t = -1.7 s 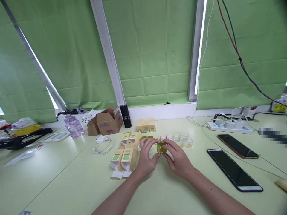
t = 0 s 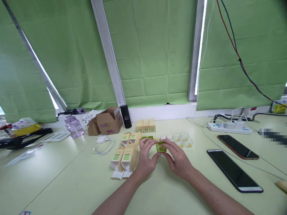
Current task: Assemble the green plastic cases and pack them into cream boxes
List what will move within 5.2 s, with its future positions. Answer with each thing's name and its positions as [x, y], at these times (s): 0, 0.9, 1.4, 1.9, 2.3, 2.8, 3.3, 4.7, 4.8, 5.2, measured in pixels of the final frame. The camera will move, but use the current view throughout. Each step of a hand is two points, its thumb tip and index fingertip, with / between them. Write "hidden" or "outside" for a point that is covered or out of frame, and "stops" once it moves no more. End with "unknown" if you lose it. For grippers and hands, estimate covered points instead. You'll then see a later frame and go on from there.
green plastic case lid: [161, 148] [162, 147] [161, 150] [156, 144] stops
pale pink-white insert: hidden hidden hidden [170, 141] [170, 142] [169, 141] [169, 139] [166, 142] [165, 143] [163, 144]
left hand: [160, 152]/[159, 143] [158, 153]/[158, 141] [159, 154]/[162, 145] [158, 149]/[156, 139] [156, 152]/[155, 141] stops
right hand: [166, 153]/[160, 146] [166, 146]/[164, 145] [164, 146]/[163, 147] [174, 143]/[170, 139] [174, 145]/[169, 140] [172, 142]/[170, 139] [172, 139]/[170, 141] [166, 145]/[165, 140] stops

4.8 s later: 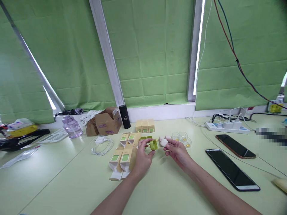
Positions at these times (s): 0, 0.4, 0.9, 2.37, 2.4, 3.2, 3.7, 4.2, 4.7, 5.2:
pale pink-white insert: [164, 143] [162, 144] [161, 147] [163, 148] [163, 148] [160, 145] [159, 148] stops
left hand: [153, 151]/[154, 141] [154, 152]/[155, 141] [155, 154]/[157, 142] [158, 153]/[159, 142] [159, 152]/[159, 141] [158, 150]/[157, 139] [158, 147]/[157, 139] [160, 148]/[160, 142] [160, 148]/[159, 142] [162, 150]/[160, 141]
right hand: [165, 145]/[163, 140] [163, 146]/[163, 142] [161, 147]/[161, 145] [162, 146]/[159, 141] [162, 146]/[159, 141] [161, 147]/[161, 145] [160, 152]/[158, 142] [162, 151]/[156, 144] stops

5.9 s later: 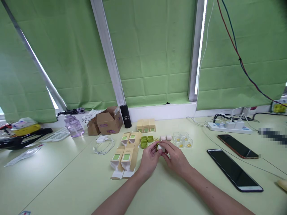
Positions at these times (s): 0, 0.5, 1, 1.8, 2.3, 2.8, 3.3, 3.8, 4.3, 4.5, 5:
green plastic case lid: [158, 146] [159, 145] [161, 143] [160, 148] [158, 145] [156, 142] [153, 140] [151, 139] stops
pale pink-white insert: [161, 148] [160, 146] [164, 140] [163, 141] [163, 142] [158, 145] [155, 143] [153, 143] [153, 142] [152, 142] [151, 141]
clear case base with yellow print: [189, 143] [189, 143] [189, 143] [189, 143] [189, 143] [188, 143] [188, 143] [187, 142] [161, 158] [160, 158] [161, 150]
left hand: [163, 149]/[161, 140] [163, 150]/[160, 140] [156, 148]/[155, 140] [156, 152]/[162, 143] [159, 150]/[158, 140] [156, 143]/[154, 141] [152, 140]/[155, 146] [150, 139]/[155, 143] [149, 139]/[154, 143] [149, 139]/[153, 143] [147, 138]/[152, 141]
right hand: [164, 151]/[158, 144] [164, 151]/[161, 142] [164, 144]/[166, 138] [164, 143]/[163, 144] [168, 141]/[167, 142] [186, 144]/[181, 140] [191, 142]/[187, 138] [193, 141]/[190, 140] [162, 163]/[159, 152] [161, 165]/[158, 150] [162, 153]/[160, 146]

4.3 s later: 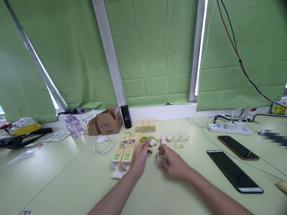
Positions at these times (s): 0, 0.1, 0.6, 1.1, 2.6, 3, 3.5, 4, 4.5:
green plastic case lid: [151, 139] [151, 139] [149, 138] [149, 138] [157, 143] [157, 143] [159, 145] stops
pale pink-white insert: [153, 143] [153, 142] [151, 141] [152, 141] [158, 148] [158, 148] [159, 149] [159, 150] hidden
clear case base with yellow print: [161, 158] [160, 158] [161, 151] [165, 149] [160, 152] stops
left hand: [149, 139]/[154, 144] [149, 139]/[153, 144] [147, 139]/[152, 142] [148, 139]/[152, 145] [156, 143]/[157, 148] [156, 143]/[157, 147] [159, 145]/[158, 145] stops
right hand: [162, 163]/[160, 153] [161, 165]/[159, 150] [162, 153]/[160, 146] [168, 142]/[164, 142] [163, 153]/[161, 144] [163, 152]/[161, 144] [163, 153]/[162, 144] [162, 157]/[161, 144] [162, 156]/[161, 144]

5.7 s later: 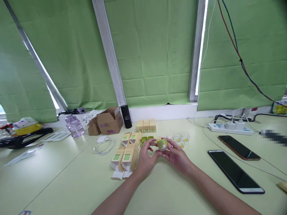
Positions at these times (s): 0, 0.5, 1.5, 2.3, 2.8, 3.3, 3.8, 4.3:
green plastic case lid: [162, 144] [163, 143] [161, 148] [160, 152] [161, 154] stops
clear case base with yellow print: [163, 147] [164, 145] [163, 151] [161, 157] [162, 160] stops
left hand: [161, 151]/[157, 140] [158, 148]/[156, 141] [160, 155]/[159, 141] [161, 160]/[162, 149] [163, 162]/[163, 152] [149, 146]/[147, 137] [135, 154]/[131, 143] [135, 156]/[132, 144]
right hand: [168, 144]/[163, 139] [169, 143]/[164, 140] [162, 155]/[164, 140] [173, 153]/[169, 139] [173, 153]/[168, 139] stops

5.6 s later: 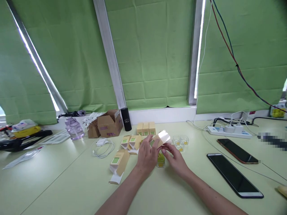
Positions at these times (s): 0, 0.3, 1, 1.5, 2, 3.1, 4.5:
cream box with green label: [157, 142] [161, 144] [164, 143] [159, 149] [151, 145] [157, 147] [159, 146]
left hand: [157, 146]/[159, 140] [160, 152]/[163, 146] [157, 150]/[154, 139] [155, 152]/[155, 142] [157, 150]/[149, 138] [153, 142]/[151, 137] [158, 149]/[157, 141]
right hand: [163, 149]/[161, 145] [163, 148]/[163, 146] [166, 147]/[168, 140] [169, 153]/[163, 145] [169, 152]/[169, 140] [167, 154]/[161, 145] [166, 151]/[163, 142]

